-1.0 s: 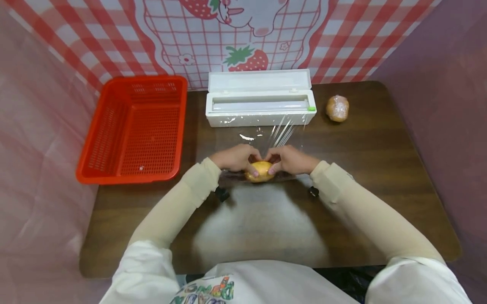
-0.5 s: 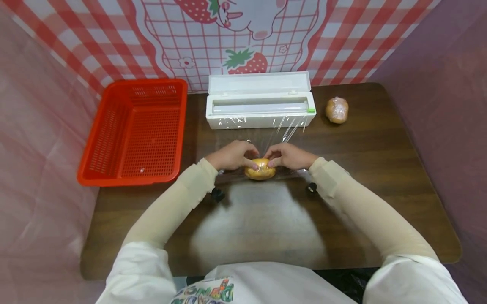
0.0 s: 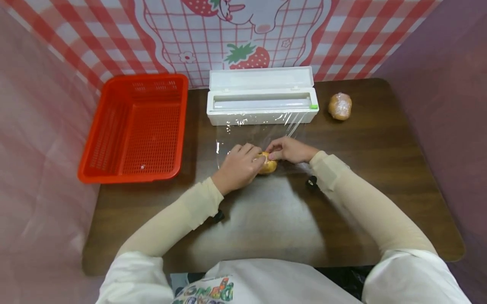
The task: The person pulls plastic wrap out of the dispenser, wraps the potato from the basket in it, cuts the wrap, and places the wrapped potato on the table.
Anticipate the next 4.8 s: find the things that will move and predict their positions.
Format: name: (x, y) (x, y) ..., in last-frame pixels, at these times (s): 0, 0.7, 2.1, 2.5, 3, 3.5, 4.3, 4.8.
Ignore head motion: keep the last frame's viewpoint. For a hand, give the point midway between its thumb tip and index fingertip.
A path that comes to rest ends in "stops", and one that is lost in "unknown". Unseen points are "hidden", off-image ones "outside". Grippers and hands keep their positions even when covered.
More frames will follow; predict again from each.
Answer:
yellow potato: (265, 163) (266, 159) (261, 146) (262, 141) (261, 135) (263, 132) (263, 136) hidden
sheet of clear plastic wrap: (260, 140) (260, 135) (261, 135) (262, 133) (262, 131) (263, 128) (271, 136) (284, 137)
left hand: (268, 162) (269, 156) (264, 146) (264, 141) (265, 133) (262, 130) (265, 135) (281, 134)
right hand: (271, 157) (270, 145) (266, 143) (266, 138) (265, 129) (267, 128) (301, 113) (309, 116)

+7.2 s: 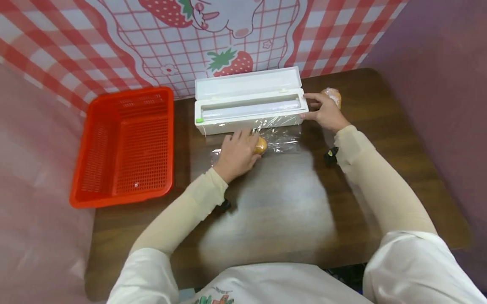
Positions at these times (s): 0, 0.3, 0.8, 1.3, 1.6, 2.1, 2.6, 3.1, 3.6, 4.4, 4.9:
yellow potato: (257, 146) (260, 147) (257, 150) (256, 155) (251, 161) (253, 167) (248, 168) (249, 165) (254, 161) (259, 170) (263, 176)
sheet of clear plastic wrap: (266, 144) (267, 143) (257, 146) (259, 148) (255, 154) (253, 164) (248, 166) (249, 165) (254, 162) (260, 174) (264, 181)
left hand: (260, 143) (265, 148) (261, 151) (264, 153) (261, 157) (255, 164) (252, 167) (253, 161) (261, 162) (267, 167) (271, 170)
right hand: (305, 106) (289, 133) (262, 152) (261, 158) (257, 162) (257, 165) (253, 168) (253, 166) (259, 160) (269, 150) (254, 159)

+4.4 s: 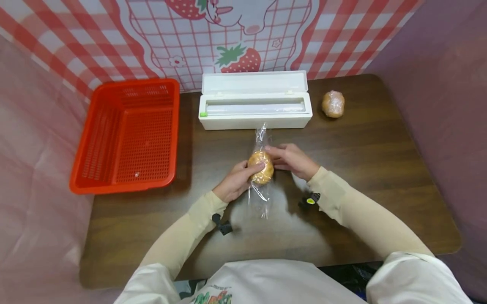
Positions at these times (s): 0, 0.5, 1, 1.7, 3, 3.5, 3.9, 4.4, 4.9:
sheet of clear plastic wrap: (261, 171) (265, 178) (258, 177) (256, 185) (269, 188) (267, 186) (263, 182) (260, 170) (260, 166)
left hand: (269, 164) (272, 167) (268, 166) (263, 161) (269, 156) (268, 158) (264, 157) (260, 151) (263, 153)
right hand: (272, 148) (256, 156) (256, 153) (266, 167) (270, 169) (263, 173) (258, 175) (251, 188) (254, 178)

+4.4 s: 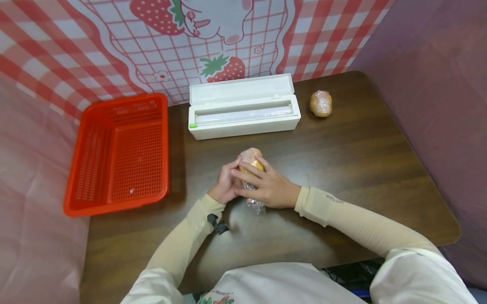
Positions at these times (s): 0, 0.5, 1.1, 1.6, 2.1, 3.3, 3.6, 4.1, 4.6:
yellow potato: (252, 165) (251, 170) (254, 171) (259, 178) (262, 186) (256, 162) (256, 158) (257, 148) (264, 143)
sheet of clear plastic wrap: (253, 176) (252, 173) (254, 171) (259, 178) (262, 186) (256, 162) (256, 158) (257, 148) (264, 143)
left hand: (252, 157) (254, 159) (256, 154) (259, 163) (262, 167) (255, 149) (253, 146) (253, 138) (259, 133)
right hand: (246, 195) (246, 185) (251, 160) (252, 157) (252, 164) (297, 116) (297, 119) (270, 142) (272, 137)

